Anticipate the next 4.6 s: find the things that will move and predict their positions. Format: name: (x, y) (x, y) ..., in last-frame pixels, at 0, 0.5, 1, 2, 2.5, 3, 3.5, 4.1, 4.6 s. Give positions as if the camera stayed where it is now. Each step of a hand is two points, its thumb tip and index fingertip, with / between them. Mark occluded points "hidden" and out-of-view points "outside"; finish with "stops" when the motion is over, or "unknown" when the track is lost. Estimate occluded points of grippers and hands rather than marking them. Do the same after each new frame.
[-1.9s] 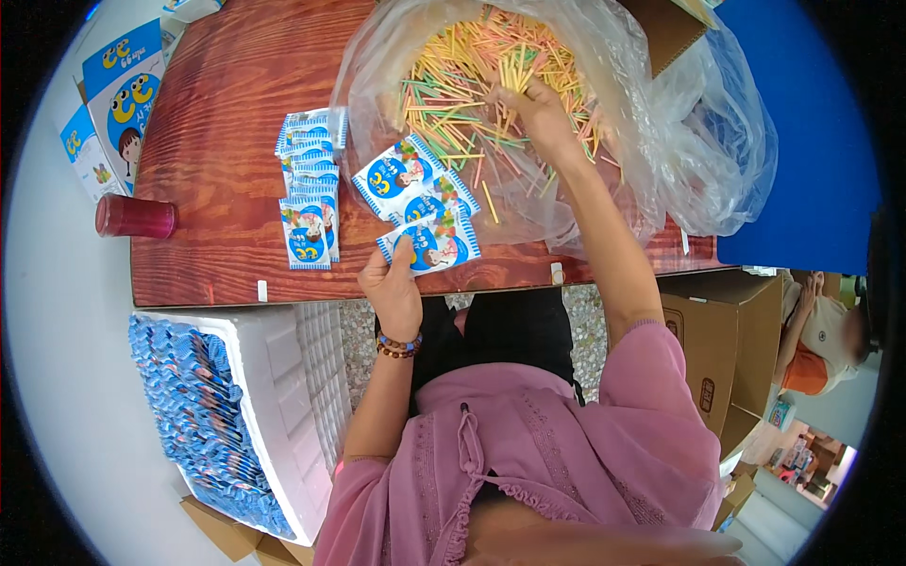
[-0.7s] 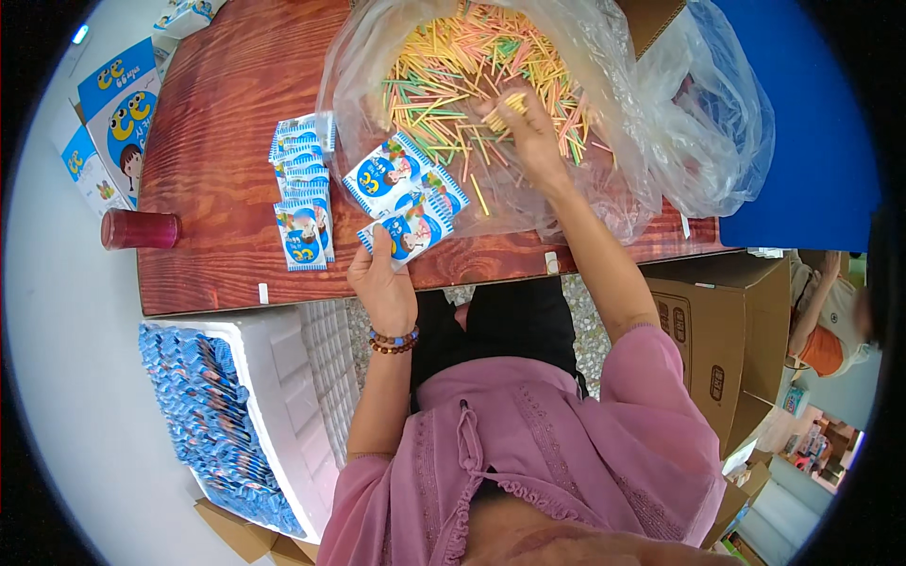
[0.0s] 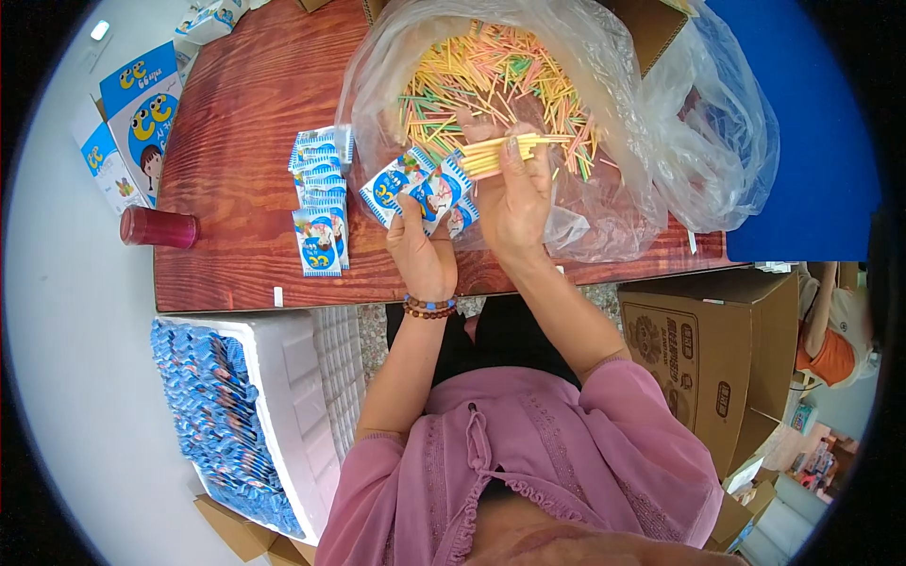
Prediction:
blue and white candy packet: (436, 194) (430, 194) (432, 190) (395, 179) (320, 252) stops
blue and white candy packet: (459, 216) (459, 216) (459, 216) (459, 216) (459, 216) (459, 216) (439, 220) (434, 235) (417, 231)
bunch of yellow candy sticks: (501, 153) (485, 162) (467, 150) hidden hidden hidden hidden hidden hidden
left hand: (400, 197)/(415, 187) (388, 197)/(402, 189) (403, 191)/(409, 178) (370, 194)/(389, 169) (323, 275)/(301, 268) (344, 266)/(309, 258) (407, 239)/(382, 222) (416, 236)/(417, 230) (388, 233)/(401, 229)
right hand: (510, 144)/(503, 132) (495, 157)/(489, 142) (468, 154)/(449, 141) (408, 184)/(403, 164) (334, 233)/(335, 224) (445, 189)/(463, 176) (463, 202)/(468, 198) (452, 222)/(450, 225) (458, 238)/(448, 221)

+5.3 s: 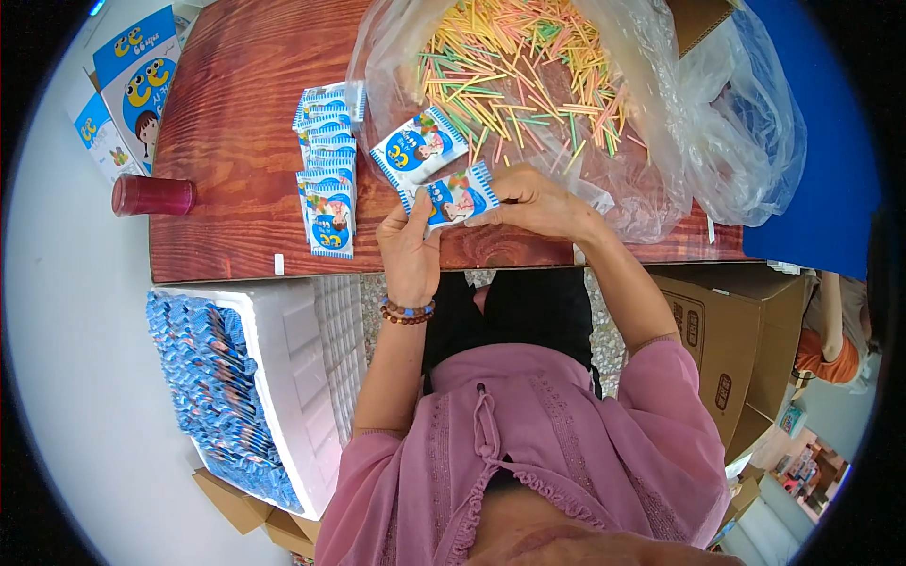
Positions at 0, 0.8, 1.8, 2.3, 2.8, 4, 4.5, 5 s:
blue and white candy packet: (453, 198) (444, 213) (447, 215) (452, 213) (452, 214) (437, 195) (457, 176) (440, 179)
bunch of pastel candy sticks: hidden hidden (477, 43) (505, 93) hidden (548, 114) (527, 138) hidden
left hand: (419, 195)/(433, 188) (422, 222)/(430, 217) (429, 217)/(437, 215) (425, 216)/(430, 211) (426, 217)/(435, 214) (400, 200)/(419, 193) (423, 183)/(438, 169) (410, 181)/(421, 161)
right hand: (478, 224)/(475, 212) (428, 78)/(453, 78) (468, 49)/(480, 51) (499, 102)/(496, 92) (490, 93)/(486, 86) (541, 104)/(532, 102) (544, 125)/(532, 113) (475, 172)/(468, 114)

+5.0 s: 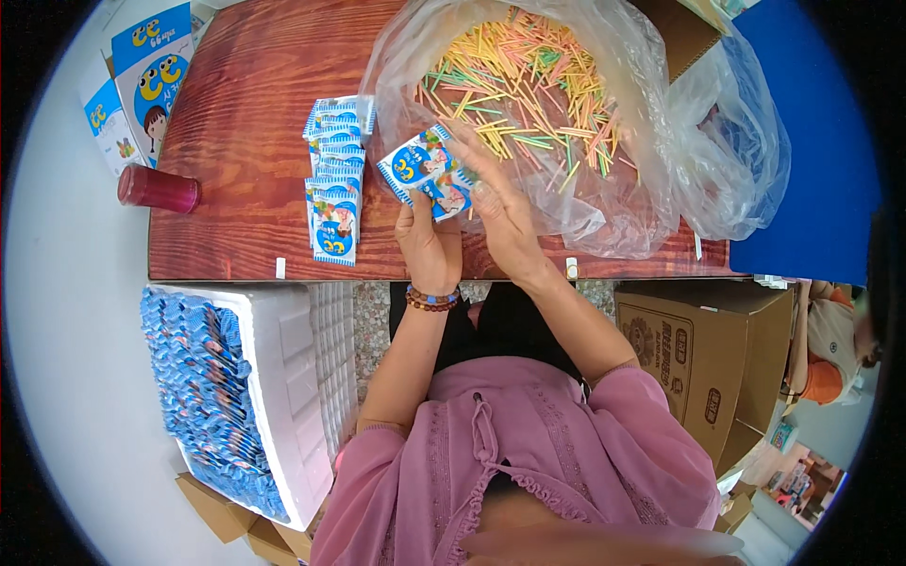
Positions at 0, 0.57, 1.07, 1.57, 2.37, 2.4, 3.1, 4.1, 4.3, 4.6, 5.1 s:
blue and white candy packet: (447, 188) (419, 202) (337, 238) stops
blue and white candy packet: (415, 160) (415, 160) (415, 160) (423, 164) (425, 143) (424, 149) (454, 199) (460, 220) (453, 229) stops
left hand: (416, 192)/(427, 174) (408, 204)/(412, 184) (335, 252)/(314, 239) (354, 249)/(322, 236) (382, 210)/(347, 190) (386, 201)/(350, 181) (425, 194)/(428, 185) (420, 218)/(438, 218) stops
right hand: (480, 183)/(475, 130) (437, 185)/(432, 170) (350, 219)/(353, 220) (432, 150)/(430, 125) (442, 109)/(435, 107) (442, 112)/(435, 111) (473, 185)/(477, 191) (506, 141)/(505, 135) (502, 126)/(502, 117) (604, 130)/(609, 130) (591, 139)/(602, 132)

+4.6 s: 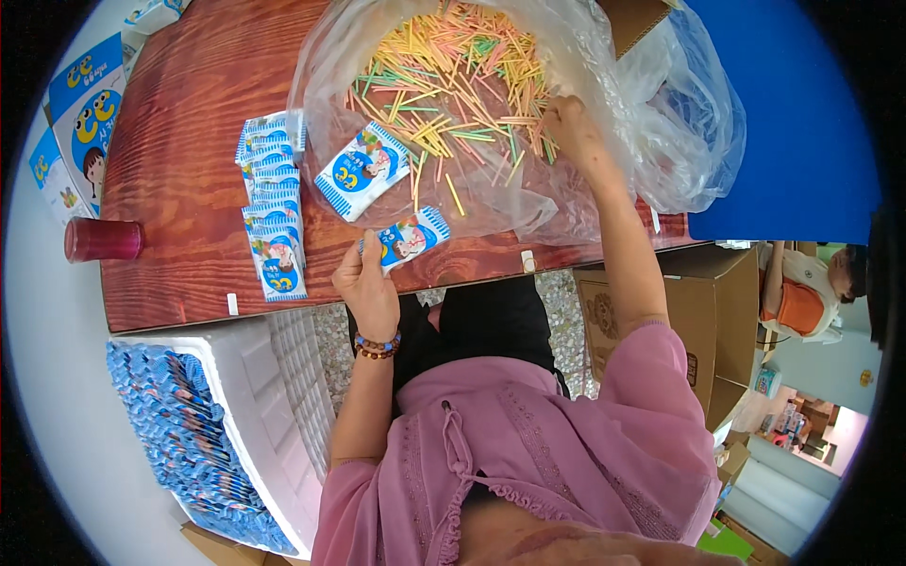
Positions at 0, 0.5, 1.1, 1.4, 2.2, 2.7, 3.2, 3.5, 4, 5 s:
blue and white candy packet: (406, 239) (405, 238) (403, 240) (406, 239) (404, 240) (406, 239) (407, 237) (407, 237) (403, 234) (416, 195)
bunch of pastel candy sticks: hidden hidden hidden hidden (523, 106) (509, 99) (472, 135) (486, 129) (483, 137) (480, 160)
left hand: (367, 238)/(386, 236) (366, 238)/(384, 234) (366, 237)/(384, 237) (367, 236)/(384, 236) (368, 237)/(380, 231) (367, 241)/(380, 230) (366, 241)/(378, 230) (365, 241)/(377, 230) (360, 237)/(375, 229) (377, 199)/(393, 187)
right hand: (547, 114)/(554, 113) (535, 126)/(546, 116) (545, 121)/(555, 116) (534, 135)/(552, 125) (531, 117)/(530, 110) (518, 106)/(519, 105) (460, 143)/(454, 135) (461, 143)/(458, 135) (465, 145)/(460, 140) (476, 152)/(462, 142)

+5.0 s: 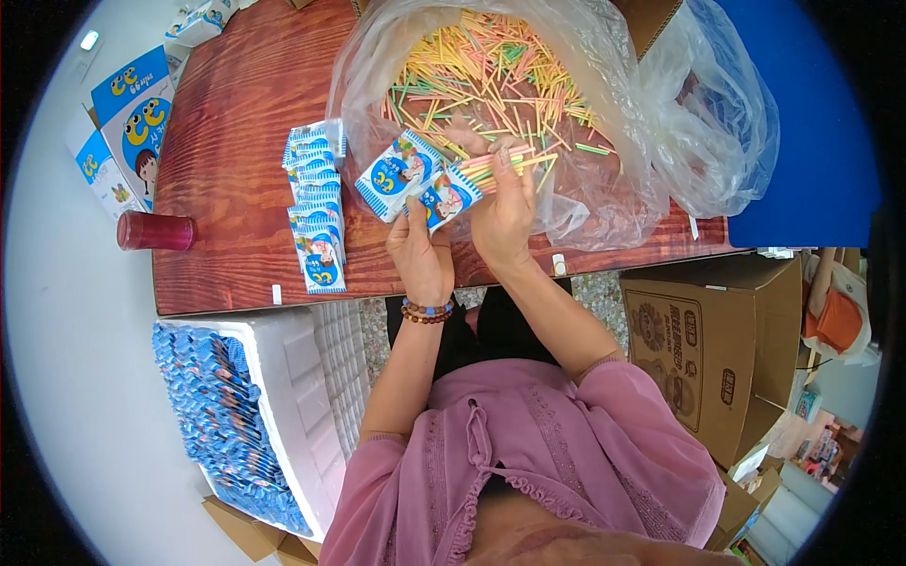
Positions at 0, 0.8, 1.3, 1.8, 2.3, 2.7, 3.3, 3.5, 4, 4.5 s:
blue and white candy packet: (444, 198) (416, 197) (406, 188) (368, 216) (337, 227) (323, 234) hidden hidden hidden hidden
stack of blue and white candy packets: (316, 208) (316, 208) (316, 208) (316, 208) (316, 208) (313, 203) (313, 217) (322, 207) (241, 378) (241, 492)
left hand: (410, 202)/(426, 191) (393, 201)/(409, 177) (390, 200)/(401, 178) (352, 223)/(373, 194) (342, 277)/(285, 282) (357, 233)/(282, 228) (352, 231)/(286, 234) (357, 218)/(293, 223) (276, 372)/(223, 384) (263, 493)/(234, 502)
right hand: (497, 157)/(484, 147) (428, 171)/(399, 145) (421, 191)/(416, 128) (396, 212)/(383, 193) (358, 214)/(352, 214) (304, 176)/(311, 164) (299, 179)/(308, 172) (308, 176)/(316, 172) (215, 359)/(222, 352) (223, 484)/(222, 476)

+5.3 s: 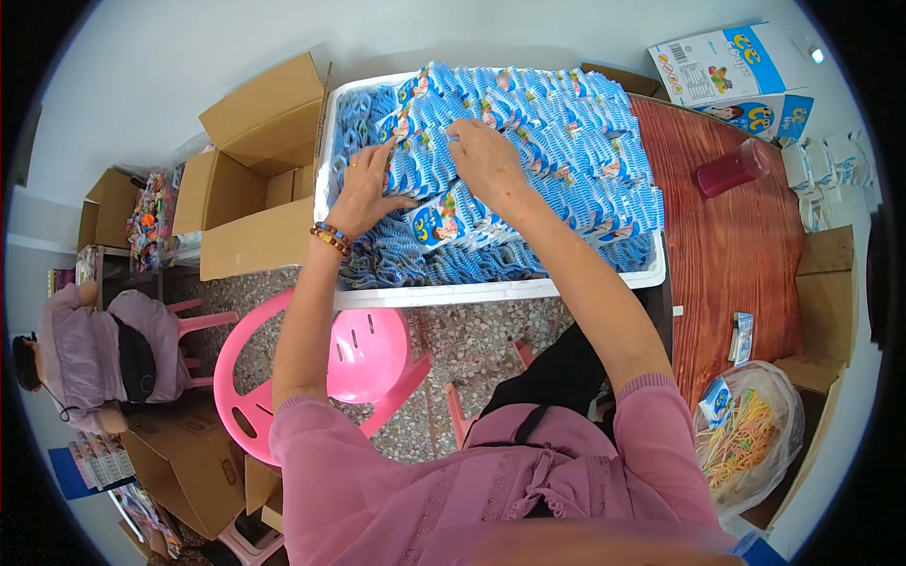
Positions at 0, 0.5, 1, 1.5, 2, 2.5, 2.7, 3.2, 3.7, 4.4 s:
left hand: (410, 202)/(395, 137) (398, 187)/(399, 147) (378, 175)/(376, 146) (388, 97)/(380, 80) (410, 102)/(376, 74) (424, 93)/(393, 73) (424, 99)/(397, 77) (403, 92)/(376, 66) (673, 376)/(681, 356) (690, 383)/(694, 377)
right hand: (456, 144)/(456, 134) (507, 166)/(504, 150) (554, 183)/(543, 170) (583, 205)/(572, 194) (603, 232)/(594, 220) (604, 244)/(595, 235) (603, 248)/(594, 237) (654, 277)/(650, 275) (725, 383)/(720, 387) (656, 538)/(651, 539)

